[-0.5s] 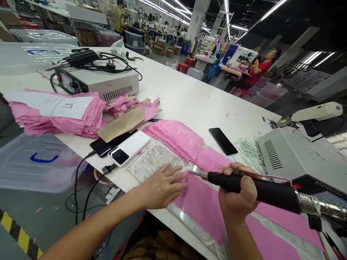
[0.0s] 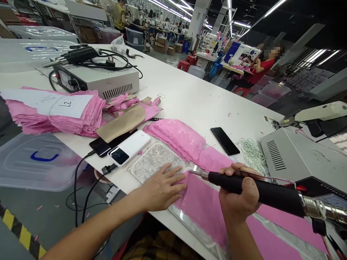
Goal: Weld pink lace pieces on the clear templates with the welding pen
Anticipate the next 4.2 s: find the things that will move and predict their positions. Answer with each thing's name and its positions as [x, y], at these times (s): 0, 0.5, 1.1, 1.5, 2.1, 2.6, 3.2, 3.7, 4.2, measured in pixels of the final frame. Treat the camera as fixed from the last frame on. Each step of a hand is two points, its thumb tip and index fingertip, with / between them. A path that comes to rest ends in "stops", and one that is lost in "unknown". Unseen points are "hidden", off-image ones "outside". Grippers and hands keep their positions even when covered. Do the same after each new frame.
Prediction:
black welding pen: [267, 194] [269, 195] [302, 207] outside outside outside outside outside outside
left hand: [182, 196]/[186, 188] [183, 196]/[186, 188] [182, 195]/[188, 184] [191, 186]/[196, 181] [188, 186]/[194, 179] [188, 185]/[194, 179] [210, 250]/[221, 239] outside/[226, 247] outside/[223, 248]
right hand: [244, 177]/[240, 171] [242, 177]/[239, 171] [267, 185]/[262, 179] [336, 232]/[322, 219] [323, 226]/[314, 214] [318, 222]/[313, 218] [341, 256]/[330, 240] [333, 251]/[321, 237] outside

